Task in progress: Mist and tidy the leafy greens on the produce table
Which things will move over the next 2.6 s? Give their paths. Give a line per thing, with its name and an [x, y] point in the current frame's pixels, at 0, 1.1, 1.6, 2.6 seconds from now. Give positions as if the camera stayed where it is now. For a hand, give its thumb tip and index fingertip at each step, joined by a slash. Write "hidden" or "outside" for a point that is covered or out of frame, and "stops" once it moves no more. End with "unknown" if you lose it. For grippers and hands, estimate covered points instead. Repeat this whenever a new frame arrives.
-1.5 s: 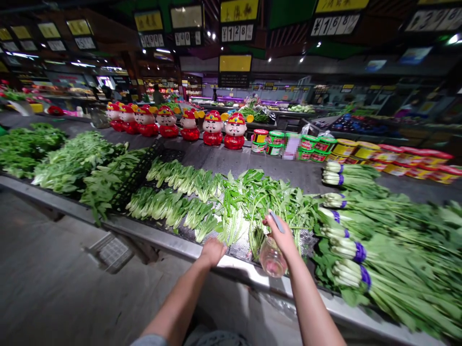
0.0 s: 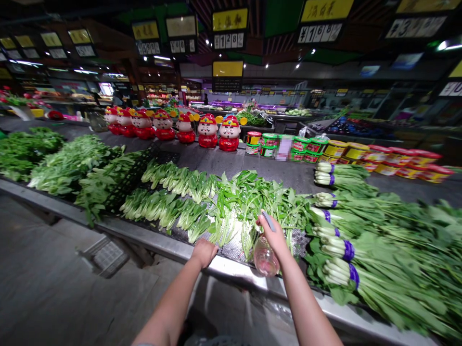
clear pinkish spray bottle: [266, 252] [270, 258] [271, 259] [278, 259]
left hand: [218, 245]/[212, 252] [234, 248]/[227, 252] [233, 249]/[228, 252] [232, 250]/[232, 248]
right hand: [260, 215]/[256, 219] [266, 220]/[261, 225] [266, 222]/[263, 224] [275, 222]/[270, 225]

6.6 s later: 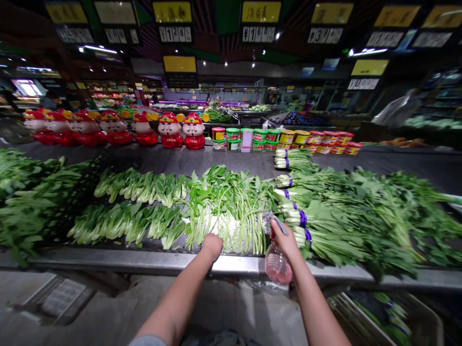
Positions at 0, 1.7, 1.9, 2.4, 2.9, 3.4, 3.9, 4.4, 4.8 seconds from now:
clear pinkish spray bottle: [278, 258] [289, 263] [284, 257] [271, 248] [259, 238] [253, 240] [255, 248] [271, 255] [277, 264]
right hand: [272, 220]/[271, 232] [286, 221]/[282, 231] [280, 217]/[275, 223] [264, 209]/[262, 218] [247, 202]/[247, 213] [240, 207]/[238, 213] [241, 212]/[239, 217] [262, 217]/[259, 221] [270, 222]/[267, 229]

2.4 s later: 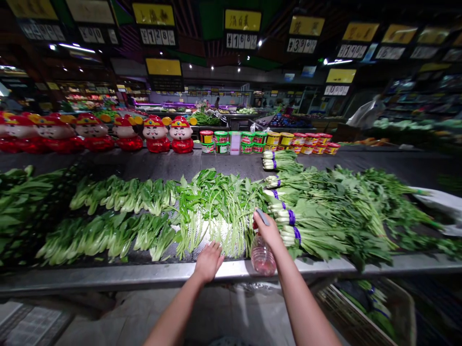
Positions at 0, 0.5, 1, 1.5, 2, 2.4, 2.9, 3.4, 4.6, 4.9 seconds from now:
clear pinkish spray bottle: [263, 250] [251, 241] [245, 243] [247, 251] [263, 257] [269, 266] [283, 273] [281, 274] [287, 300] [277, 285]
right hand: [254, 211]/[253, 221] [237, 206]/[239, 216] [230, 211]/[229, 217] [232, 216]/[231, 221] [253, 220]/[250, 224] [261, 224]/[258, 230] [274, 229]/[271, 235] [277, 234]/[271, 233] [265, 257]/[271, 272] [256, 249]/[257, 257]

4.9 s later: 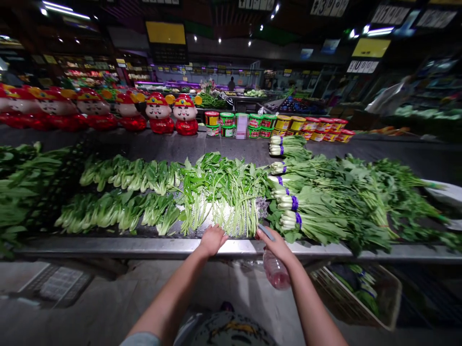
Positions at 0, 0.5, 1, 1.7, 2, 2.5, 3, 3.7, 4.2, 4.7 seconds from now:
clear pinkish spray bottle: [275, 262] [252, 253] [245, 247] [231, 242] [220, 238] [214, 237] [203, 245] [198, 251] [195, 244] [190, 231]
left hand: [228, 236]/[225, 235] [211, 230]/[207, 233] [207, 229]/[203, 234] [191, 230]/[185, 239] [179, 228]/[173, 237] [178, 230]/[173, 240] unknown
right hand: [258, 230]/[257, 237] [236, 218]/[239, 230] [228, 216]/[229, 223] [212, 215]/[215, 223] [201, 210]/[204, 219] [198, 209]/[202, 218] [183, 218]/[187, 227] [176, 223]/[185, 234] [174, 221]/[177, 223] [174, 214]/[176, 215]

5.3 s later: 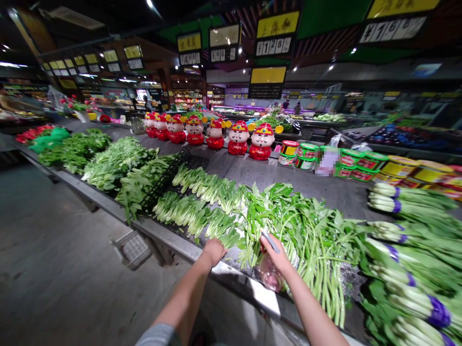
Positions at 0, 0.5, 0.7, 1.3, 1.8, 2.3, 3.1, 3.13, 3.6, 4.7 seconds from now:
clear pinkish spray bottle: [269, 268] [270, 269] [271, 268] [260, 246] [276, 240] [288, 251] [311, 274] [311, 274] [298, 273] [287, 260]
right hand: [261, 236]/[260, 245] [264, 236]/[263, 245] [263, 235]/[263, 244] [250, 210]/[252, 221] [266, 205]/[265, 212] [283, 215]/[277, 218] [309, 235]/[301, 231] [308, 235]/[300, 230] [290, 231]/[286, 238] [275, 217]/[275, 228]

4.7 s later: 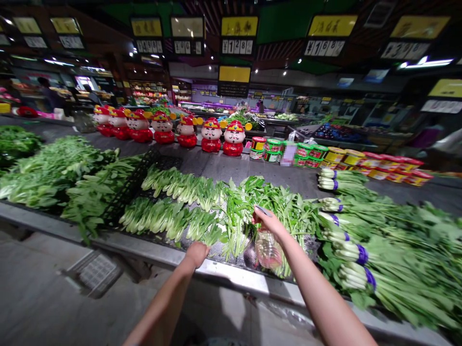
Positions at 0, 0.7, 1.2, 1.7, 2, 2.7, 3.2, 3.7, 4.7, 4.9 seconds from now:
clear pinkish spray bottle: [266, 243] [247, 230] [238, 226] [229, 229] [222, 220] [204, 218] [195, 220] [179, 212] [172, 213] [169, 211]
left hand: [210, 246]/[205, 253] [195, 244]/[193, 250] [195, 245]/[192, 253] [195, 246]/[191, 253] [192, 243]/[188, 250] [173, 240]/[169, 245] [173, 240]/[171, 245] [160, 238]/[156, 241] stops
right hand: [253, 207]/[254, 217] [236, 194]/[236, 206] [228, 190]/[229, 200] [219, 194]/[222, 205] [212, 187]/[213, 197] [196, 186]/[198, 194] [190, 190]/[191, 199] [174, 182]/[177, 192] [165, 183]/[167, 192] [162, 180]/[163, 189]

